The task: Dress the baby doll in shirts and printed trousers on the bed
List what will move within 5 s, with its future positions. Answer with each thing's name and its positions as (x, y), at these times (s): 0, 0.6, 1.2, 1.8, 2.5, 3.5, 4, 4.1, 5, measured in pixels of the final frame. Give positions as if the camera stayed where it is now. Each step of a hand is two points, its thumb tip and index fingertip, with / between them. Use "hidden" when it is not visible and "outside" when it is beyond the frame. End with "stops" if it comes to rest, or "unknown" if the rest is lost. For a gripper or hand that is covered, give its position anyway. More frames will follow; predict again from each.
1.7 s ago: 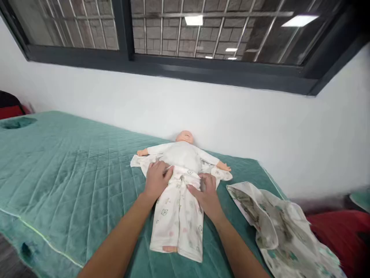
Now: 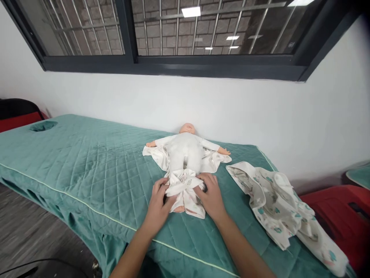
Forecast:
baby doll: (186, 148) (186, 148) (186, 148) (186, 148) hidden (184, 150) (177, 142) (169, 140) (122, 139)
white trousers with pink and grey print: (185, 192) (182, 192) (184, 215) (192, 200) (175, 253) (144, 188) (144, 188) (144, 188) (148, 184)
left hand: (173, 195)/(174, 187) (181, 212)/(173, 194) (168, 230)/(174, 216) (102, 215)/(116, 196) unknown
right hand: (196, 184)/(195, 180) (188, 218)/(192, 196) (198, 221)/(193, 208) unknown

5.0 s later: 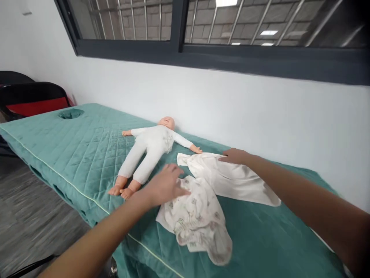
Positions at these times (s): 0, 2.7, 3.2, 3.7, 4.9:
white shirt with teal print: outside outside outside outside (285, 239)
white trousers with teal print: (331, 246) (331, 246) (331, 246) (330, 232) (286, 260)

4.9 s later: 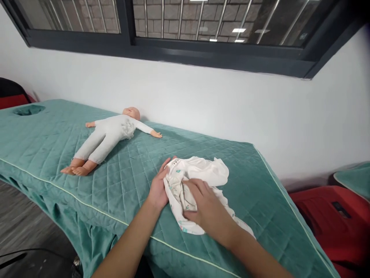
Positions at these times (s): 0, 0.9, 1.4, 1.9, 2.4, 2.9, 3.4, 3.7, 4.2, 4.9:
white shirt with teal print: (195, 179) (196, 196) (196, 196) (196, 198) (183, 172) (193, 167) (195, 181) (187, 189) (186, 179) (189, 169)
white trousers with teal print: (223, 207) (243, 216) (253, 220) (283, 218) (291, 224) stops
left hand: (172, 166)/(172, 158) (176, 173)/(173, 161) (178, 173)/(177, 164) (182, 174)/(181, 168) (196, 133)/(199, 137) (140, 134)/(145, 131) (164, 142)/(165, 140) (182, 173)/(186, 170) (179, 158)/(178, 146) (183, 149)/(180, 141)

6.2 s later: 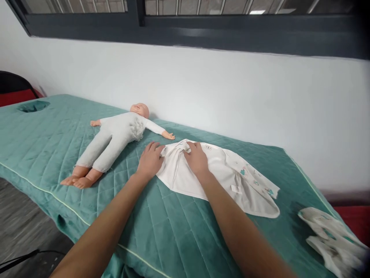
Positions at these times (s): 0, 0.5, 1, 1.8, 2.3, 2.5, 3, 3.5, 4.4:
white shirt with teal print: (205, 174) (208, 173) (215, 176) (209, 175) (215, 178) (213, 177) stops
left hand: (160, 154)/(165, 146) (170, 152)/(165, 152) (201, 186)/(199, 187) (178, 172)/(181, 163) (182, 176)/(189, 173) (181, 176)/(187, 173) (181, 176)/(186, 173) stops
right hand: (188, 151)/(187, 142) (193, 147)/(190, 144) (205, 149)/(203, 144) (198, 148)/(196, 143) unknown

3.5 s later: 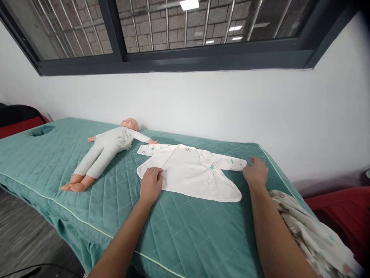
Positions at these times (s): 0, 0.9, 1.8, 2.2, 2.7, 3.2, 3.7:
white shirt with teal print: (187, 172) (190, 172) (183, 168) (181, 168) (182, 170) (181, 168) (180, 167)
left hand: (159, 174)/(163, 172) (158, 174)/(163, 172) (179, 154)/(176, 146) (178, 154)/(174, 143) (181, 156)/(183, 152) (179, 155)/(176, 143) (177, 153)/(174, 142)
right hand: (247, 162)/(248, 156) (227, 159)/(226, 156) (187, 169)/(190, 162) (196, 170)/(199, 177) (189, 156)/(192, 151) (191, 153)/(196, 146) (188, 154)/(195, 145)

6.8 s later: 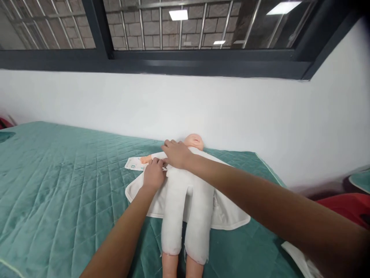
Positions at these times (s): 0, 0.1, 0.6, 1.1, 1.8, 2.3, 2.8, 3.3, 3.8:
baby doll: (190, 181) (190, 179) (199, 179) (206, 178) (203, 179) (200, 177) (191, 174) (184, 173) (183, 175)
white shirt with teal print: (173, 195) (170, 194) (169, 192) (170, 192) (172, 193) (174, 192) (184, 199) (199, 204) (206, 206)
left hand: (163, 170)/(165, 165) (161, 169)/(163, 166) (151, 160)/(153, 163) (149, 158)/(150, 160) (158, 164)/(154, 163) (157, 161)/(156, 162) (170, 152)/(171, 155) (178, 143)/(179, 146) (187, 159)/(184, 160)
right hand: (166, 156)/(165, 149) (161, 159)/(159, 154) (166, 157)/(165, 153) (169, 163)/(172, 162) (223, 163)/(224, 164) (218, 161)/(220, 160) (208, 163)/(210, 158) (202, 163)/(204, 156) (195, 168)/(199, 158)

